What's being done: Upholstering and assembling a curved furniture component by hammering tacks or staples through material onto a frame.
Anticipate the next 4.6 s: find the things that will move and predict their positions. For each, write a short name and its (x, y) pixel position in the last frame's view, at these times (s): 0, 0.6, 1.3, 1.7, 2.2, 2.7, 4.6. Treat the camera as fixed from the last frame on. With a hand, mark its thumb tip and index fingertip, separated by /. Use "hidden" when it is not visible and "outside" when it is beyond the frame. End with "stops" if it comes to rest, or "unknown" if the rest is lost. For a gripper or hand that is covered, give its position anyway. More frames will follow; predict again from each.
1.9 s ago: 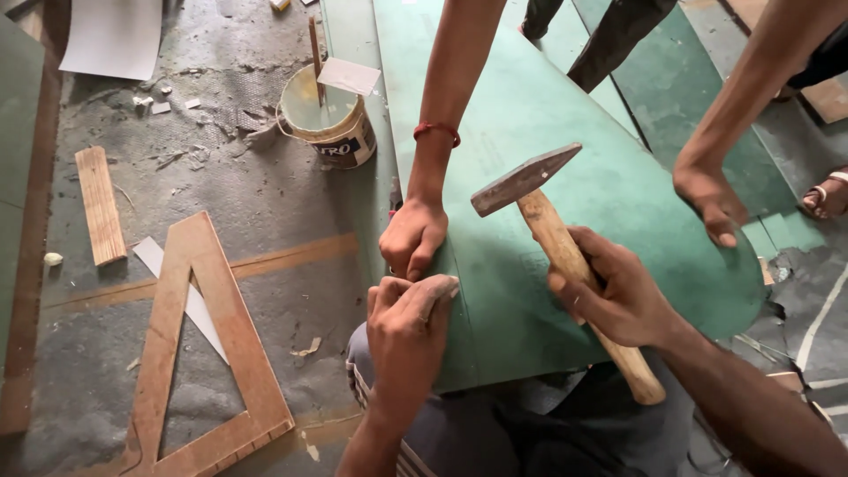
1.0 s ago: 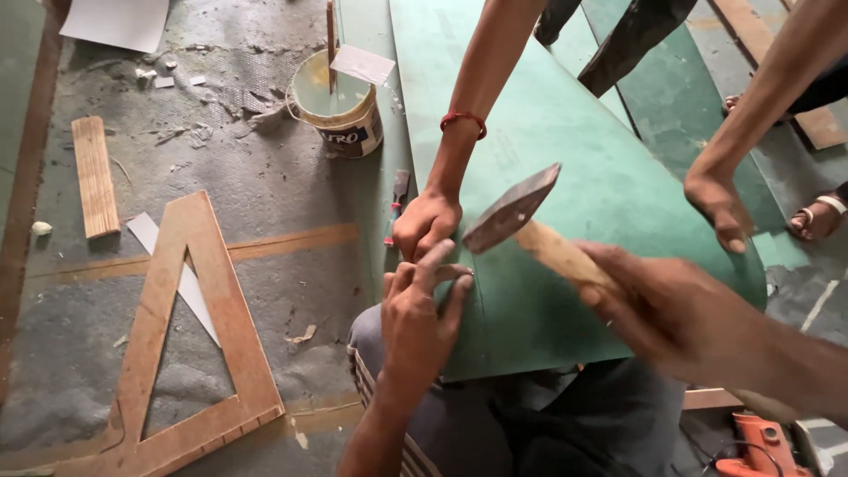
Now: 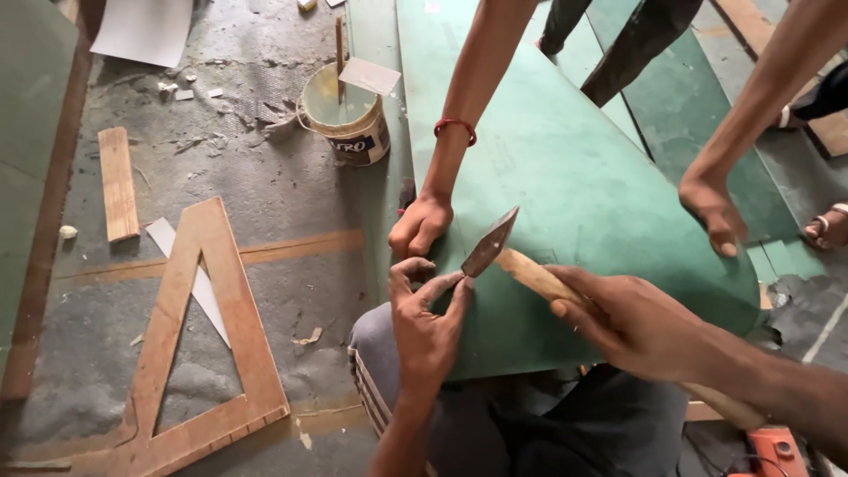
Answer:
wooden-handled hammer: (556, 289) (545, 285) (542, 306) (527, 310) (544, 290) (546, 228) hidden
left hand: (469, 285)/(461, 275) (469, 285)/(460, 271) (444, 294)/(448, 280) (439, 293)/(448, 278) (439, 290)/(416, 264) (451, 262)/(449, 247) (413, 271)/(390, 275)
right hand: (552, 309)/(532, 270) (555, 310)/(533, 259) (563, 326)/(540, 281) (539, 333)/(515, 277) (539, 298)/(516, 253) (541, 241)/(527, 226) unknown

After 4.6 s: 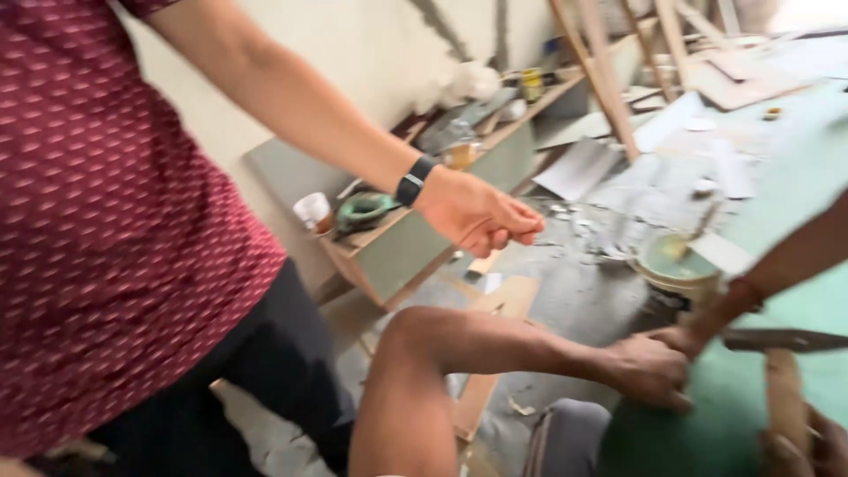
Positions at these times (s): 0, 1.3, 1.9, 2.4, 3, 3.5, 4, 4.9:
wooden-handled hammer: hidden (782, 375) (832, 476) outside outside outside (825, 467) outside
left hand: (691, 408)/(662, 398) (609, 263)/(612, 232) (685, 410)/(668, 406) (688, 409)/(692, 428) (682, 407)/(700, 421) (680, 412)/(691, 429) (676, 413)/(695, 430) (591, 376)/(604, 381)

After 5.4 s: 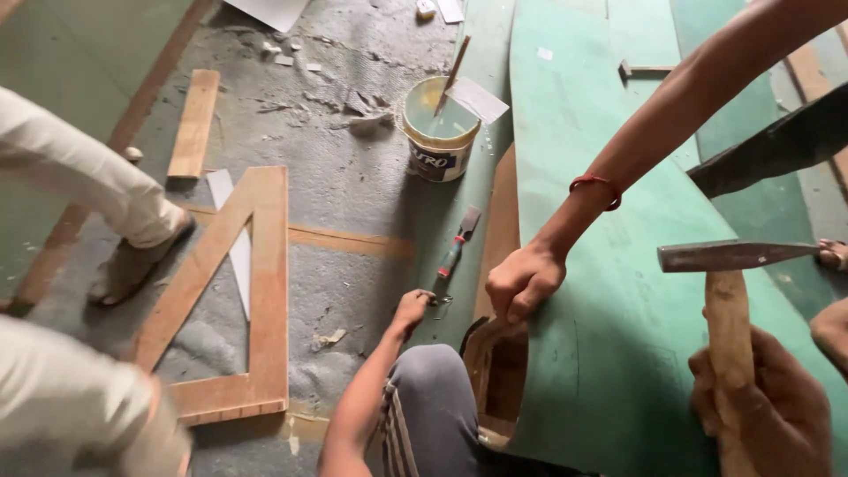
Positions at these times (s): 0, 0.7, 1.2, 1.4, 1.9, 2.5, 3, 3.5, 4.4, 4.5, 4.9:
wooden-handled hammer: (729, 331) (702, 359) (700, 362) (710, 370) (711, 378) (711, 416) (677, 394) (706, 369) (663, 398) (689, 378) (664, 402)
bunch of small nails: (439, 301) (452, 316) stops
small metal nail: hidden hidden hidden (559, 361) (573, 331) (570, 335) (561, 337) (556, 337) hidden hidden hidden
left hand: (431, 295)/(435, 289) (436, 297)/(439, 292) (442, 324)/(459, 317) (533, 365)/(547, 354) (571, 331)/(566, 304) (569, 339)/(562, 301) (568, 342)/(554, 303) (537, 345)/(534, 336) (519, 342)/(500, 323) (517, 342)/(500, 326) (518, 340)/(514, 336)
right hand: (726, 363)/(716, 327) (691, 383)/(685, 328) (690, 392)/(683, 327) (696, 398)/(693, 331) (692, 402)/(694, 332) (717, 433)/(671, 375) (687, 403)/(662, 359) (706, 402)/(677, 333) (671, 416)/(637, 355) (692, 404)/(660, 338) (678, 419)/(640, 362)

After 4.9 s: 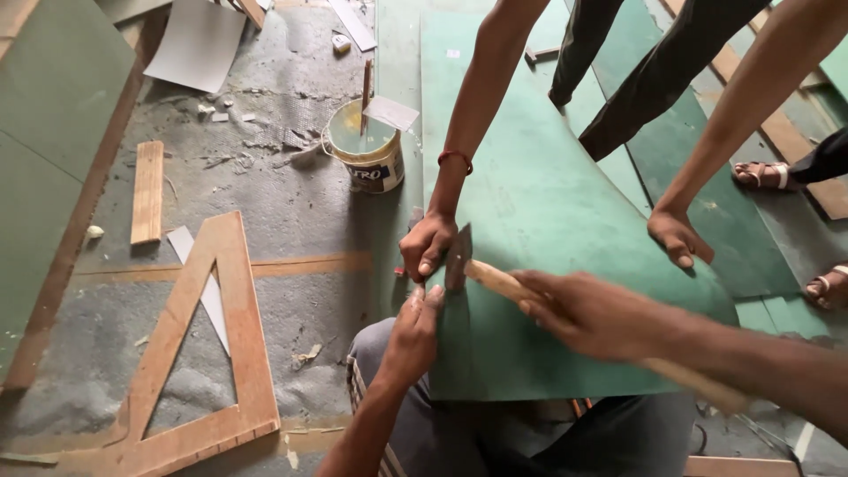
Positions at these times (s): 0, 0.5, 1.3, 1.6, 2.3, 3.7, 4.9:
wooden-handled hammer: (527, 295) (590, 249) (592, 248) (606, 251) (689, 349) (710, 406) (747, 368)
small metal nail: hidden hidden hidden hidden (549, 416) (654, 300) (643, 295)
left hand: (434, 292)/(439, 292) (294, 377)/(299, 380) (402, 305)/(404, 302) (402, 304)/(404, 299) (526, 401)/(524, 394) (642, 313)/(652, 301) (628, 297)/(619, 251)
right hand: (535, 303)/(508, 272) (598, 247)/(572, 232) (606, 256)/(585, 233) (613, 261)/(587, 228) (645, 380)/(659, 341) (672, 436)/(682, 403) (754, 418)/(763, 353)

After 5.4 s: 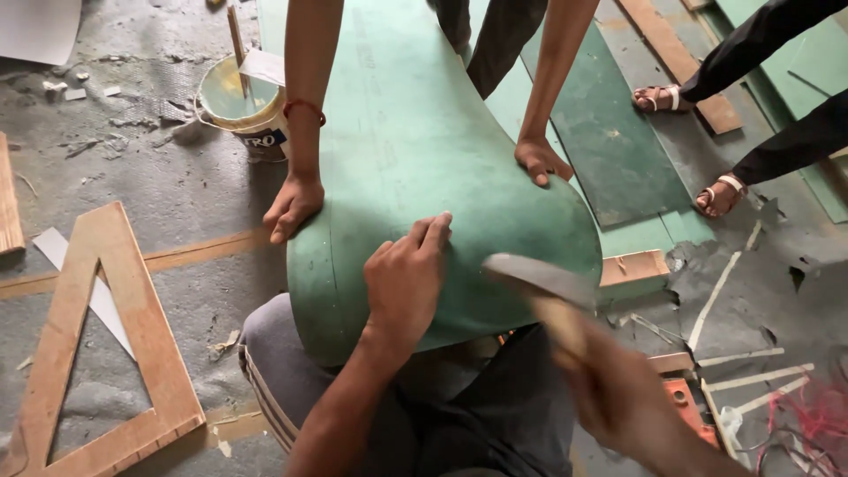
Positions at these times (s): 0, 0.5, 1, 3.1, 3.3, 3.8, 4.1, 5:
wooden-handled hammer: (562, 323) (559, 323) (563, 328) (618, 259) (606, 250) (605, 268) (605, 295) (592, 276)
right hand: (574, 361)/(569, 313) (564, 359)/(560, 306) (560, 359)/(566, 312) (599, 306)/(600, 256) (587, 286)/(580, 236) (593, 293)/(581, 245) (595, 322)/(584, 277) (592, 307)/(578, 255)

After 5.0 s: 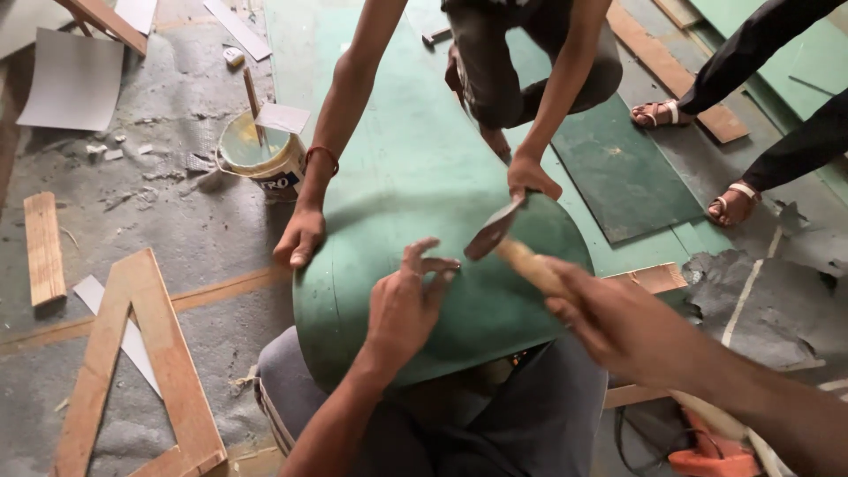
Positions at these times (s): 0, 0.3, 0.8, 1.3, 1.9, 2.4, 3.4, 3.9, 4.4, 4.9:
wooden-handled hammer: (550, 281) (552, 275) (529, 288) (549, 279) (522, 303) (526, 298) (604, 247) (542, 290) (580, 294) (732, 335)
left hand: (448, 272)/(432, 241) (447, 277)/(425, 226) (453, 279)/(425, 225) (417, 267)/(406, 221) (416, 268)/(412, 231) (412, 269)/(412, 234) (337, 312)/(332, 311) (341, 248)/(346, 242) (324, 331)/(325, 320) (293, 348)/(298, 326)
right hand: (550, 310)/(537, 263) (554, 301)/(534, 251) (537, 309)/(520, 254) (554, 323)/(533, 268) (529, 324)/(515, 288) (531, 325)/(524, 289) (633, 309)/(618, 267) (532, 317)/(534, 270) (566, 323)/(554, 278) (717, 352)/(685, 301)

